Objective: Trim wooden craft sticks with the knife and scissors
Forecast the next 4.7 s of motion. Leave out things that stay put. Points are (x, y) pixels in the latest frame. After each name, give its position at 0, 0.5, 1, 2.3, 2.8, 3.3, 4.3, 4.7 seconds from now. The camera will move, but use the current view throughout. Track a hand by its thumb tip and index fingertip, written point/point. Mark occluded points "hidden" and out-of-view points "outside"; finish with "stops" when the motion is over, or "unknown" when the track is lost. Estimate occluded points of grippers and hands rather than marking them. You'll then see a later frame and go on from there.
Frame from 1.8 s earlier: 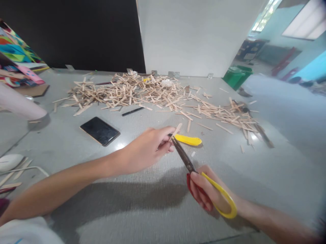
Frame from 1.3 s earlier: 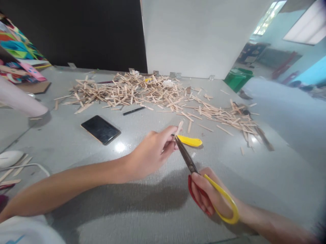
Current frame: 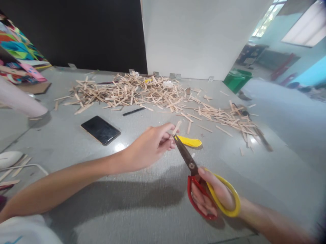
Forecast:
left hand: (175, 141)/(177, 140) (176, 142)/(178, 140) (175, 143)/(175, 145) (172, 148)/(177, 149) (172, 148)/(177, 147) (171, 146)/(174, 148) (171, 146)/(175, 147) (169, 147)/(172, 151)
right hand: (193, 166)/(201, 203) (190, 169)/(200, 206) (186, 172)/(201, 204) (184, 174)/(199, 198) (182, 174)/(198, 198) (182, 173)/(203, 205) (182, 176)/(199, 202) (181, 175)/(197, 198)

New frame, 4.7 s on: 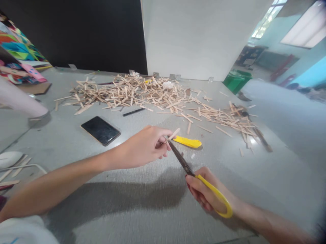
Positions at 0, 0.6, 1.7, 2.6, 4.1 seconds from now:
wooden craft stick: (173, 136) (173, 137) (169, 122) (173, 128) (171, 133)
left hand: (169, 147)/(172, 151) (166, 147)/(167, 153) (175, 130)/(173, 131) (177, 139)/(178, 130) (176, 135)/(174, 139)

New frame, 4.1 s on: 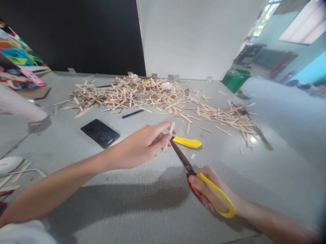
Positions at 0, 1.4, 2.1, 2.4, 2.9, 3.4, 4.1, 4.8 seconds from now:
wooden craft stick: (170, 134) (167, 136) (167, 140) (165, 140) (164, 137) (164, 141) (163, 145) (163, 143)
left hand: (175, 136)/(173, 140) (172, 132)/(166, 146) (169, 140)/(163, 151) (167, 136)/(167, 147) (166, 133)/(159, 146) (170, 137)/(163, 149) (171, 138)/(169, 151) (169, 138)/(165, 150)
right hand: (183, 177)/(204, 200) (186, 177)/(200, 201) (184, 178)/(208, 202) (191, 172)/(207, 195) (191, 170)/(198, 197) (190, 174)/(200, 199) (190, 176)/(203, 197) (192, 171)/(208, 198)

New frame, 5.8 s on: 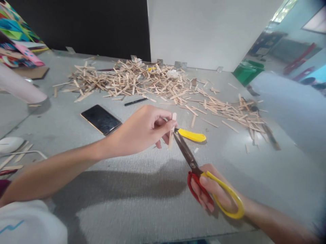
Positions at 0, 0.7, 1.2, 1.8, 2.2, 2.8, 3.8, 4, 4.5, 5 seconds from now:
wooden craft stick: (172, 130) (174, 131) (174, 130) (174, 130) (172, 125) (174, 128) (177, 127) (177, 128) (170, 131) (177, 125)
left hand: (179, 124)/(175, 136) (180, 126)/(173, 137) (180, 126)/(174, 136) (180, 124)/(174, 136) (180, 119)/(174, 131) (181, 125)/(171, 139) (180, 138)/(183, 132) (175, 143)/(182, 134) (170, 135)/(178, 133) (174, 141)/(181, 132)
right hand: (196, 177)/(201, 199) (187, 172)/(200, 194) (183, 173)/(200, 195) (186, 170)/(206, 200) (195, 171)/(201, 192) (193, 177)/(201, 195) (189, 170)/(206, 197) (190, 169)/(209, 202) (193, 167)/(208, 196) (194, 173)/(204, 199)

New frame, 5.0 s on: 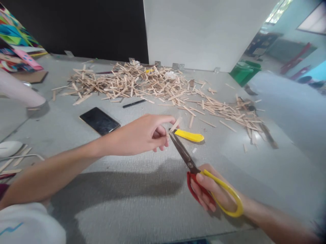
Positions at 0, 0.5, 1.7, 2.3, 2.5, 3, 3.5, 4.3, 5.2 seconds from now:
scissors with red and yellow handles: (194, 170) (195, 170) (196, 163) (193, 172) (194, 173) (193, 175) (196, 172) (197, 172) (194, 170)
wooden craft stick: (174, 126) (172, 128) (173, 112) (167, 133) (167, 135) (167, 134) (172, 131) stops
left hand: (172, 142)/(178, 133) (169, 139)/(178, 129) (162, 117)/(161, 119) (166, 125)/(164, 135) (168, 127)/(165, 136) (168, 127)/(173, 132) (176, 125)/(172, 131) (178, 127)/(174, 140) (180, 128)/(173, 141)
right hand: (191, 173)/(202, 199) (187, 172)/(204, 197) (196, 167)/(200, 190) (188, 178)/(199, 193) (186, 179)/(201, 194) (184, 181)/(207, 193) (185, 174)/(204, 195) (185, 173)/(209, 203) (183, 177)/(204, 195)

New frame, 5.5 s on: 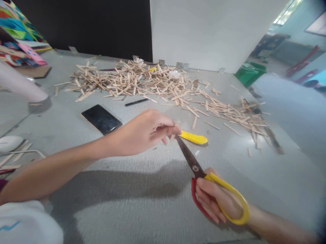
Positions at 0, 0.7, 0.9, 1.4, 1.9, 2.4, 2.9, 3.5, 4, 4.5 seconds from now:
scissors with red and yellow handles: (200, 174) (197, 175) (195, 175) (197, 175) (194, 174) (193, 173) (202, 178) (194, 179) (198, 174) (199, 174)
wooden craft stick: (175, 132) (172, 135) (171, 136) (170, 136) (169, 137) (170, 137) (171, 140) (158, 148) (168, 127) (176, 129)
left hand: (181, 130)/(174, 145) (182, 132)/(171, 148) (180, 132)/(166, 149) (179, 133)/(165, 145) (180, 134)/(165, 148) (180, 134)/(165, 147) (179, 138)/(180, 151) (175, 151)/(155, 158) (176, 119)/(172, 132) (182, 125)/(176, 127)
right hand: (191, 177)/(214, 208) (187, 178)/(207, 200) (186, 180)/(204, 198) (190, 178)/(212, 206) (185, 177)/(204, 199) (183, 176)/(203, 199) (201, 182)/(219, 206) (190, 188)/(214, 206) (196, 183)/(203, 201) (194, 177)/(204, 202)

